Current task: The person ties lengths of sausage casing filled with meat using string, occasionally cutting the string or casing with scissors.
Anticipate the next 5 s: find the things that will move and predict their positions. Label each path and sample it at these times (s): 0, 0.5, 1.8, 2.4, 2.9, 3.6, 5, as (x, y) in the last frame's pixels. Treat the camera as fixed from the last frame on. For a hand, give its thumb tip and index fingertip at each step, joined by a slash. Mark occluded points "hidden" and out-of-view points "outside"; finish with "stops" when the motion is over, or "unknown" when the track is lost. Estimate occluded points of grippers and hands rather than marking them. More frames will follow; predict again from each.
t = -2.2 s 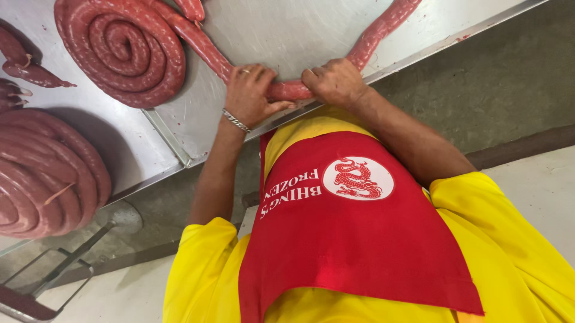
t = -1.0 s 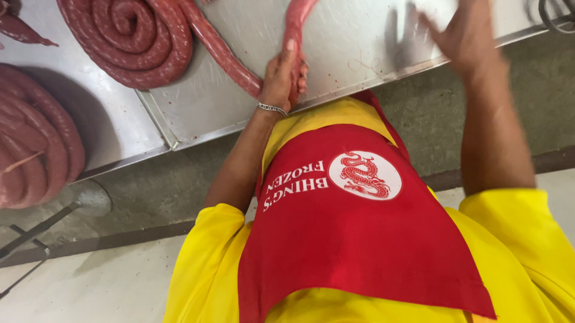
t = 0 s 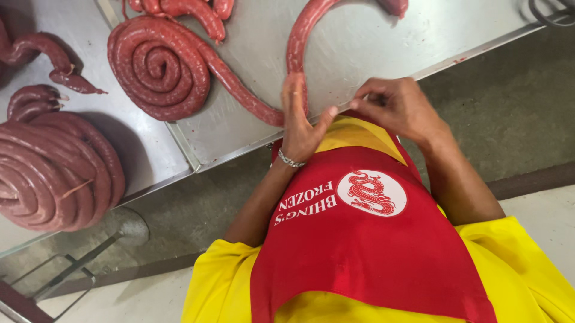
long coiled red sausage: (235, 87) (249, 86) (249, 86) (195, 108) (197, 114) (197, 118) (194, 118)
thin white string: (349, 103) (383, 98) (411, 88) hidden hidden (310, 72) hidden
left hand: (334, 107)/(302, 83) (331, 109)/(336, 112) (368, 106)/(373, 106) (271, 86)/(247, 80) (279, 65)/(293, 81) (280, 72)/(292, 97) (293, 86)/(301, 93)
right hand: (357, 101)/(360, 98) (412, 97)/(427, 68) (412, 104)/(425, 56) (370, 79)/(401, 27) (317, 26)/(312, 16) (418, 55)/(414, 60) (300, 67)/(294, 50)

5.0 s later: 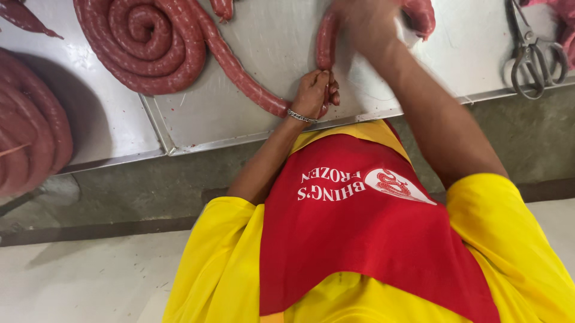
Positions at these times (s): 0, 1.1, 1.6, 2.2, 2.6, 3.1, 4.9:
long coiled red sausage: (238, 75) (243, 78) (246, 80) (249, 72) (242, 78) (245, 76) (240, 77)
thin white string: hidden (362, 82) (354, 105) (428, 150) (414, 125) (358, 83) hidden
left hand: (326, 72)/(332, 81) (327, 69)/(331, 79) (327, 70)/(333, 78) (332, 71)/(336, 77) (336, 73)/(340, 84) (342, 79)/(348, 84) (337, 91)/(340, 78)
right hand: (340, 54)/(341, 35) (376, 71)/(381, 65) (371, 111)/(370, 101) (440, 189)/(435, 190) (460, 140)/(456, 138) unknown

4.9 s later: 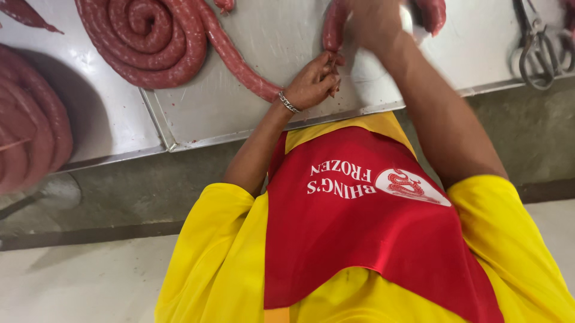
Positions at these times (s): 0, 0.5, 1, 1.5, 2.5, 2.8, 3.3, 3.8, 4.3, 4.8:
long coiled red sausage: (235, 63) (239, 75) (246, 69) (255, 59) (251, 79) (267, 81) (263, 83) (258, 84) stops
thin white string: hidden hidden (407, 154) (382, 140) (327, 108) (329, 101) (332, 89) (335, 76) (402, 96) (367, 105)
metal scissors: (539, 40) (539, 40) (539, 40) (539, 40) (530, 41) (420, 87) (372, 88) (394, 79) (523, 22) (519, 24)
left hand: (335, 78)/(339, 66) (347, 62)/(352, 56) (348, 60)/(351, 53) (348, 62)/(338, 44) (307, 73)/(312, 73) (310, 73)/(317, 75) (313, 76)/(319, 77) (328, 85)/(332, 88) (364, 87)/(373, 82) (375, 93)/(378, 81)
right hand: (336, 58)/(328, 16) (396, 141)/(388, 127) (462, 199)/(462, 199) (509, 181)/(508, 189) (511, 54)/(522, 35) (399, 90)/(423, 69) (365, 95)/(379, 81) (388, 84)/(397, 71) (477, 48)/(494, 24) (378, 112)/(370, 112)

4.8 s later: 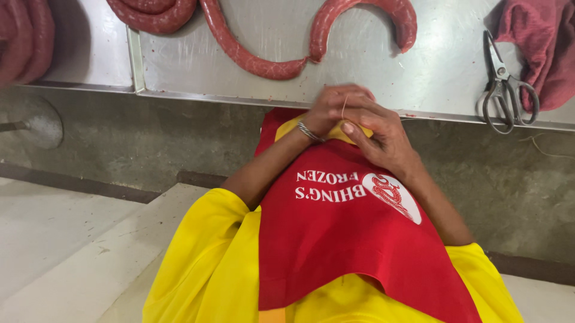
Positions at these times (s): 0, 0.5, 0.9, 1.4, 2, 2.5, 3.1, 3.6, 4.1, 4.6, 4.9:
long coiled red sausage: (244, 57) (244, 57) (244, 57) (244, 57) (244, 57) (244, 57) (237, 16) (269, 4) (334, 10) (304, 23) (315, 32)
thin white string: (345, 106) (363, 99) (375, 115) (409, 117) (369, 114) (414, 77) (449, 92) (480, 106) stops
left hand: (359, 102)/(364, 92) (355, 105)/(366, 100) (362, 98)/(366, 103) (377, 127)/(374, 127) (327, 115)/(322, 115) (263, 71)/(260, 53) (289, 65)/(283, 37) (245, 22)/outside (226, 26)/outside (262, 16)/outside (256, 32)/outside
right hand: (354, 117)/(347, 115) (356, 115)/(354, 106) (399, 120)/(407, 113) (499, 113)/(513, 64) (462, 72)/(487, 44) outside (407, 10)/outside (308, 61)/(317, 30) (375, 97)/(395, 71) (309, 92)/(322, 70) (337, 116)/(350, 104)

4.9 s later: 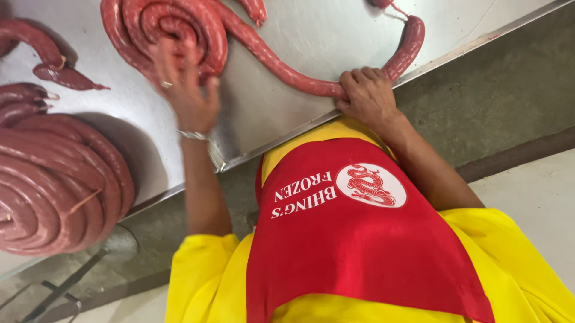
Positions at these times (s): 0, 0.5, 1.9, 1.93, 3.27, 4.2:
long coiled red sausage: (270, 58) (239, 86) (238, 92) (238, 91) (234, 101) (229, 103)
thin white string: (481, 20) hidden hidden hidden hidden (537, 25)
left hand: (225, 82)/(201, 43) (299, 127)/(275, 110) (290, 123)/(272, 107) (292, 123)/(272, 108) (303, 116)/(295, 96) (261, 84)/(278, 85)
right hand: (335, 105)/(340, 88) (338, 102)/(344, 87) (310, 111)/(319, 94) (312, 115)/(318, 93) outside outside

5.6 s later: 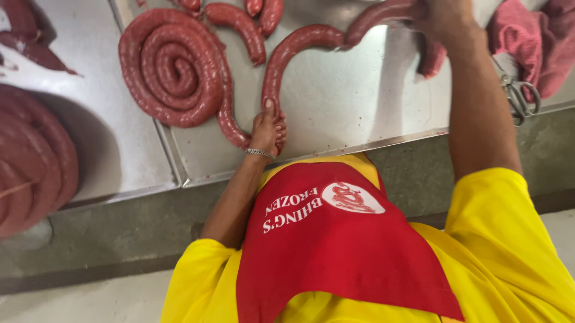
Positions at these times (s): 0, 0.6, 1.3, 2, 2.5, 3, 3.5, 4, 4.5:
long coiled red sausage: (230, 127) (237, 131) (234, 131) (278, 86) (263, 105) (266, 93) (268, 90) (263, 98) (266, 98)
thin white string: hidden hidden (323, 110) (337, 92) (308, 95) (322, 98) (287, 84) (304, 113) hidden
left hand: (269, 100)/(282, 117) (280, 98)/(290, 118) (275, 89)/(288, 109) (272, 42)/(282, 67) (251, 50)/(268, 71) (259, 73)/(280, 88) (271, 90)/(284, 88) (272, 99)/(284, 112) (284, 105)/(297, 114)
right hand: (425, 30)/(433, 7) (310, 74)/(293, 43) (352, 125)/(354, 104) (278, 161)/(286, 150) (270, 156)/(275, 143) (274, 128)/(285, 132) (302, 95)/(300, 76) (319, 112)/(321, 110) (319, 117)/(320, 115)

